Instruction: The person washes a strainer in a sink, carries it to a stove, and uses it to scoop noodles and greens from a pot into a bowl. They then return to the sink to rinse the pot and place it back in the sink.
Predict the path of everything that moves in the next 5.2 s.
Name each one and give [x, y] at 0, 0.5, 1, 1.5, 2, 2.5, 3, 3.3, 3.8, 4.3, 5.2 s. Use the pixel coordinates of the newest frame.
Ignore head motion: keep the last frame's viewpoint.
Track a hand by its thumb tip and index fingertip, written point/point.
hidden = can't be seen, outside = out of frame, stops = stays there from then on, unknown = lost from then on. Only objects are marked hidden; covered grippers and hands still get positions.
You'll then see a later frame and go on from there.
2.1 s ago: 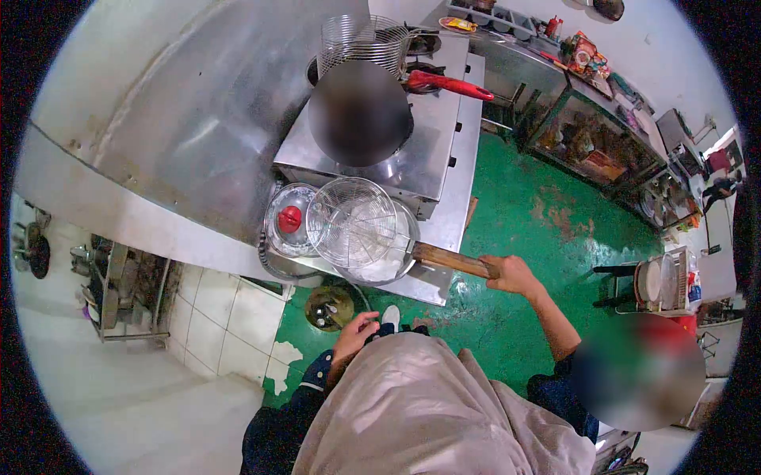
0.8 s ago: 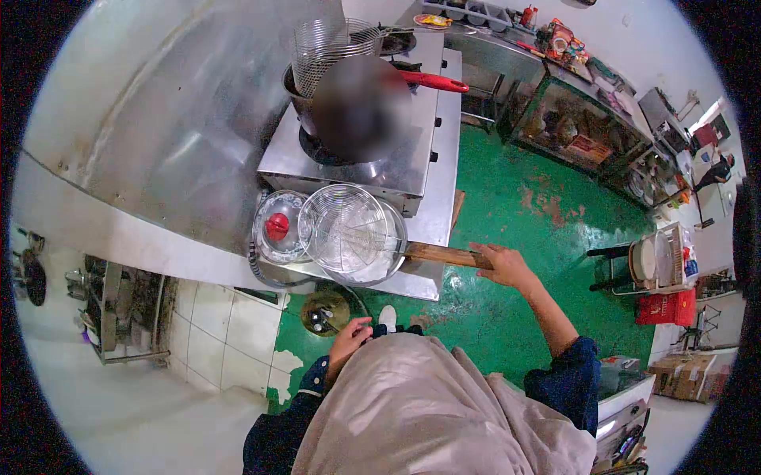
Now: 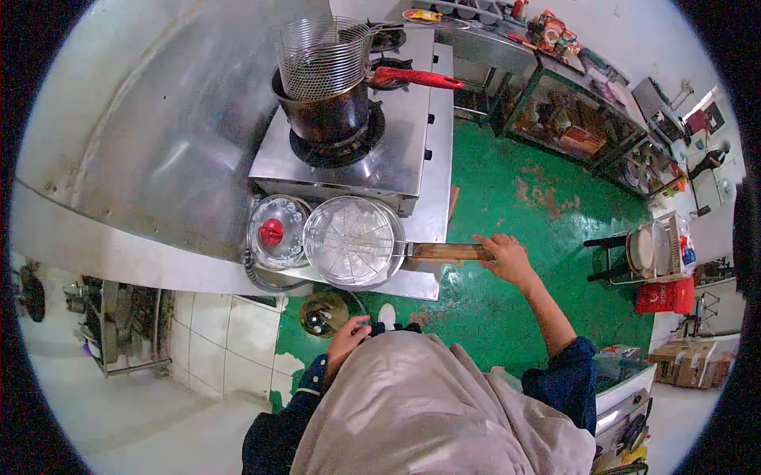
left hand: [369, 329]/[368, 317] [367, 326]/[366, 316] [381, 333]/[378, 327] [463, 319]/[457, 320] [516, 230]/[513, 233] [558, 134]/[556, 135] [593, 99]/[590, 98] [595, 79]/[589, 77] [595, 83]/[591, 80] [606, 78]/[602, 72] [643, 116]/[643, 116]
right hand: [484, 265]/[479, 237] [486, 258]/[484, 225] [561, 304]/[565, 302] [548, 340]/[546, 339] [588, 291]/[586, 295] [621, 216]/[622, 221] [635, 120]/[634, 121] [624, 105]/[625, 106] [624, 101]/[624, 100] [629, 109]/[628, 109] [649, 154]/[649, 157]

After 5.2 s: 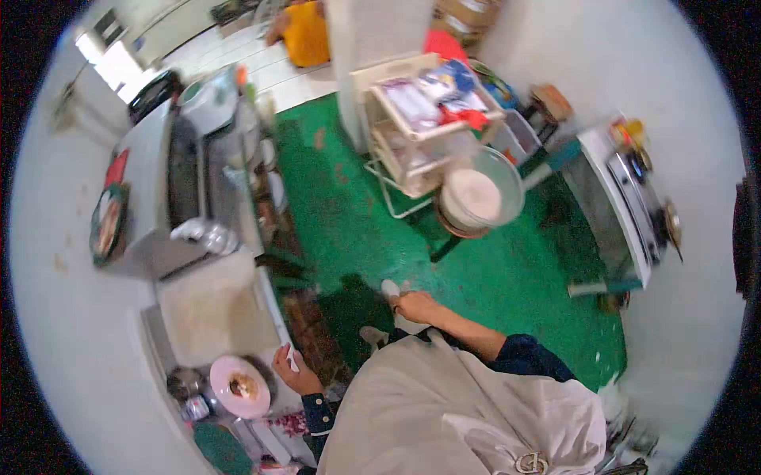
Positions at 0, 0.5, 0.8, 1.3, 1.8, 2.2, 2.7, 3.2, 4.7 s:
metal fork: hidden hidden hidden hidden [646, 199] [646, 199] [646, 199] [645, 196] [649, 165]
left hand: [296, 352]/[288, 346] [458, 267]/[454, 259] [498, 239]/[494, 231] [561, 198]/[559, 193] [609, 192]/[608, 188] [616, 164]/[615, 162] [612, 156]/[612, 154] [622, 163]/[620, 160] [616, 158]/[614, 155]
right hand: [398, 309]/[398, 304] [522, 303]/[520, 295] [544, 280]/[544, 275] [538, 338]/[537, 341] [623, 247]/[622, 251] [641, 211]/[639, 216] [648, 196]/[649, 200] [648, 197]/[649, 201] [659, 164]/[659, 165]

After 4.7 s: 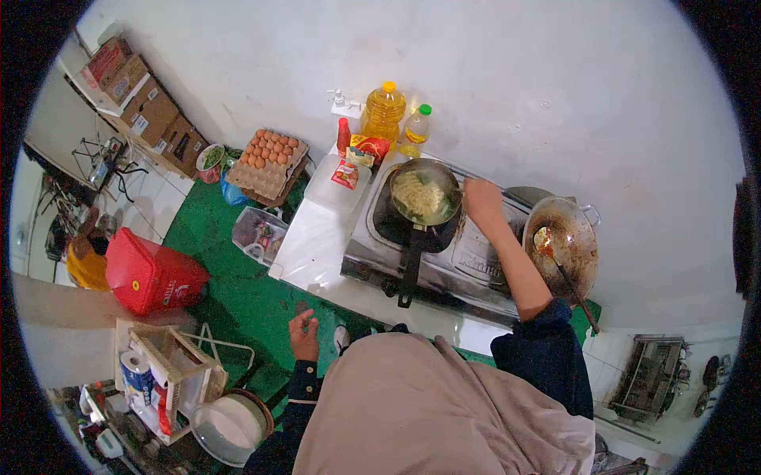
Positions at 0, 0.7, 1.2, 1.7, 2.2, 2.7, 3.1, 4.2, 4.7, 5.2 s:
metal fork: [449, 191] [431, 205] [442, 196] [438, 194] [438, 198] [450, 180] [460, 176] [441, 197] [459, 170] [437, 190]
right hand: [468, 192]/[469, 191] [454, 200]/[455, 200] [457, 195]/[456, 195] [459, 198]/[458, 195] [454, 195]/[451, 197] [477, 186]/[470, 185] [479, 181]/[475, 178] [459, 198]/[455, 200] [483, 173]/[476, 172] [456, 190]/[456, 189]

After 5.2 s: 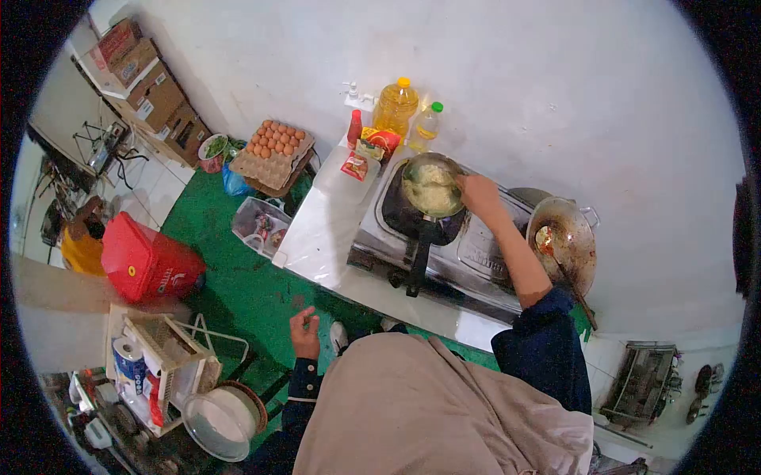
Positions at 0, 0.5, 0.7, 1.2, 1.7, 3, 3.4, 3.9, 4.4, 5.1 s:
metal fork: [446, 184] [452, 191] [447, 182] [455, 186] [452, 187] [484, 200] [482, 237] [474, 235] hidden hidden
left hand: [316, 318]/[312, 310] [343, 307]/[340, 298] [369, 301]/[367, 293] [375, 307]/[374, 300] [357, 324]/[354, 316] [400, 287]/[389, 286] [388, 301]/[373, 300] [354, 328]/[346, 327] [367, 366]/[370, 359] [483, 444]/[480, 438]
right hand: [466, 183]/[466, 182] [471, 190]/[468, 191] [467, 189]/[464, 187] [472, 183]/[468, 181] [471, 189]/[464, 190] [505, 226]/[501, 224] [497, 249]/[498, 249] [487, 267]/[492, 265] [446, 446]/[449, 443] outside

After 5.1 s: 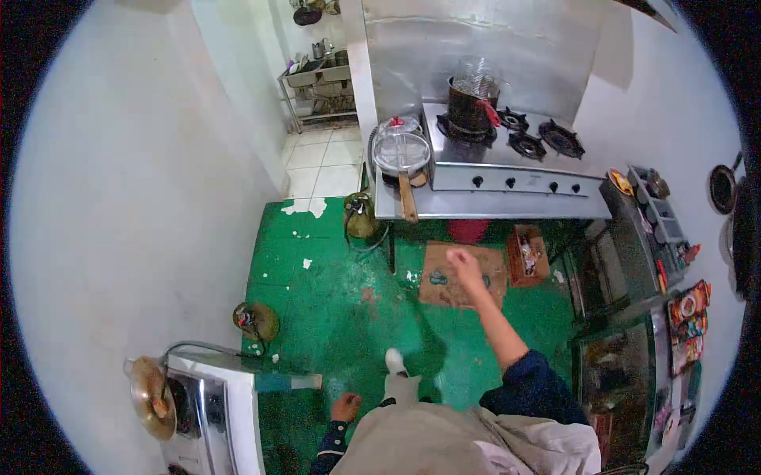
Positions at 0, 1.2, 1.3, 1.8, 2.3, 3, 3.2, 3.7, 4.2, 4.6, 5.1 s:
wire strainer with wooden handle: [402, 159] [302, 276] [297, 338] outside outside hidden hidden hidden [163, 435] [209, 275] [236, 159]
small black-handled saucepan: outside outside outside outside outside outside outside outside [288, 402] [317, 266] [302, 157]
left hand: [358, 396]/[355, 398] [372, 292]/[379, 290] [370, 320]/[375, 315] outside outside unknown
right hand: [449, 255]/[449, 256] [404, 277]/[389, 272] [406, 317]/[383, 312] [368, 473]/[365, 474] outside outside outside outside [344, 463]/[355, 463] [343, 328]/[352, 329] [303, 185]/[308, 187]

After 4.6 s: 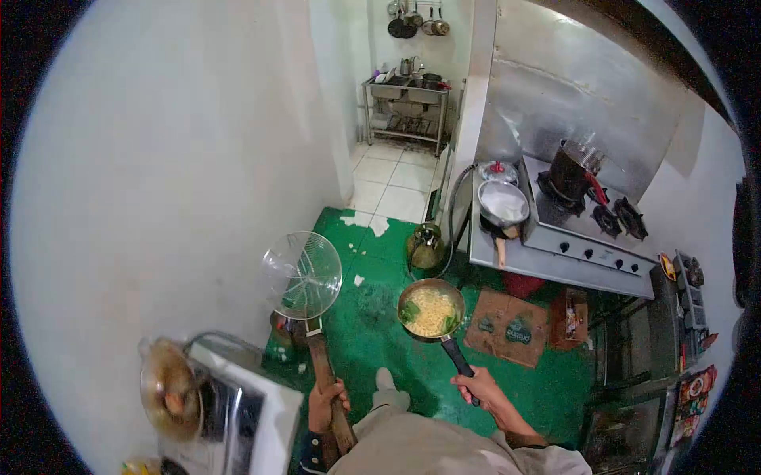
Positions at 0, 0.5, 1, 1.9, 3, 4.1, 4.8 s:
wire strainer with wooden handle: [307, 297] [338, 158] [361, 109] [411, 78] [414, 75] [408, 76] [406, 73]
small black-handled saucepan: [430, 310] [414, 183] [409, 122] [437, 84] [428, 81] [418, 77] [416, 76]
left hand: [338, 383]/[337, 381] [348, 200]/[346, 203] [367, 128]/[365, 132] [412, 88]/[411, 90] [409, 79]/[407, 80] [402, 82]/[401, 83] [401, 78]/[400, 80]
right hand: [452, 380]/[461, 383] [418, 214]/[422, 217] [410, 132]/[413, 134] [435, 89]/[435, 90] [423, 84]/[424, 86] stops

